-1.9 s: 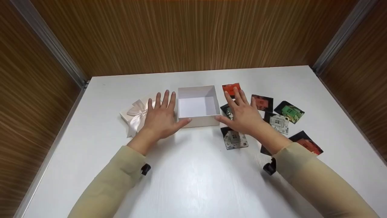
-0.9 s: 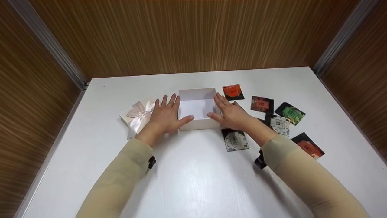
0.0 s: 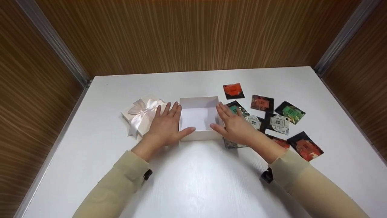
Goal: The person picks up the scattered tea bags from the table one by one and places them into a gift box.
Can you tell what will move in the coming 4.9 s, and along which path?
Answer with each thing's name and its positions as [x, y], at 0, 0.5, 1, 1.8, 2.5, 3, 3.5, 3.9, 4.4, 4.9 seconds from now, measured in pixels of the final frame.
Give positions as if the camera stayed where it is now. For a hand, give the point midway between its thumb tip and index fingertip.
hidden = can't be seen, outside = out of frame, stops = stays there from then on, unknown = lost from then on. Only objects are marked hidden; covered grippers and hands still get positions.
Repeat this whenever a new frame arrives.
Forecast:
open white gift box: [201, 119] [201, 126] [203, 132] stops
right hand: [217, 114] [219, 122] [221, 128] unknown

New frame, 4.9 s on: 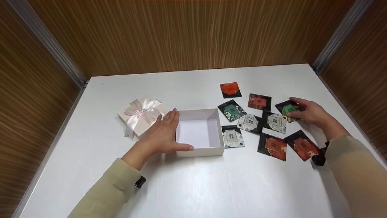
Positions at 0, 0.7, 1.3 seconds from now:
bright green tea bag: [290, 111] [301, 101] [263, 89]
right hand: [291, 104] [303, 94] [271, 85]

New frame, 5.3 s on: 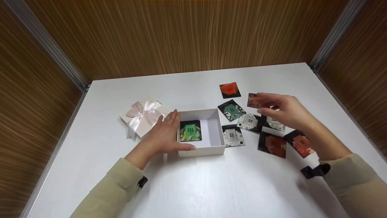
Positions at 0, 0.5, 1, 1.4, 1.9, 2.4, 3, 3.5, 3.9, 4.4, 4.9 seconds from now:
red and black tea bag: [302, 144] [302, 144] [302, 144] [302, 144] [302, 141] [301, 139] [301, 136] [302, 134] [303, 133] [301, 126] [288, 111]
right hand: [259, 101] [293, 112] [301, 127] [300, 131] [299, 132] [299, 131] [299, 126] [301, 121] [303, 120] [307, 109] [299, 104]

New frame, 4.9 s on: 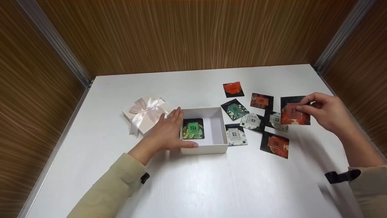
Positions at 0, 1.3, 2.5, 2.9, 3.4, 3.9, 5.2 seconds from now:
red and black tea bag: [295, 110] [212, 107] [195, 124] [192, 125] stops
right hand: [303, 105] [217, 110] [199, 122] [198, 125] [198, 127] [199, 125] [277, 98]

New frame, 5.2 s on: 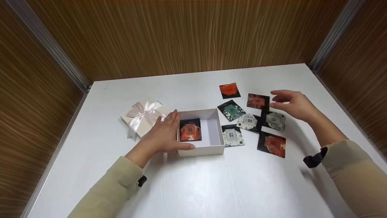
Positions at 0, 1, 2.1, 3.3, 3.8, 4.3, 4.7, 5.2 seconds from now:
white and black tea bag: [273, 120] [273, 120] [273, 119] [289, 115] [290, 112] [264, 98] [230, 102] [205, 114]
right hand: [272, 97] [277, 111] [276, 112] [292, 107] [292, 105] [268, 98] [236, 103] [211, 112]

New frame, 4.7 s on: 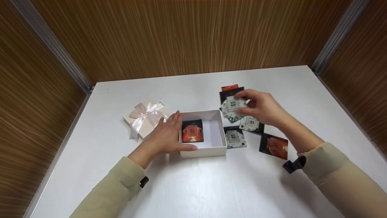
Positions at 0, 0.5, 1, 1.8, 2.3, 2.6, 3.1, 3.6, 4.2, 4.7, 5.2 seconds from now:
white and black tea bag: [233, 104] [208, 115] [198, 124] [193, 129] stops
right hand: [239, 104] [213, 114] [203, 122] [198, 127] [197, 128] [197, 128] [204, 117] [250, 105] [274, 133] [272, 137] [272, 140]

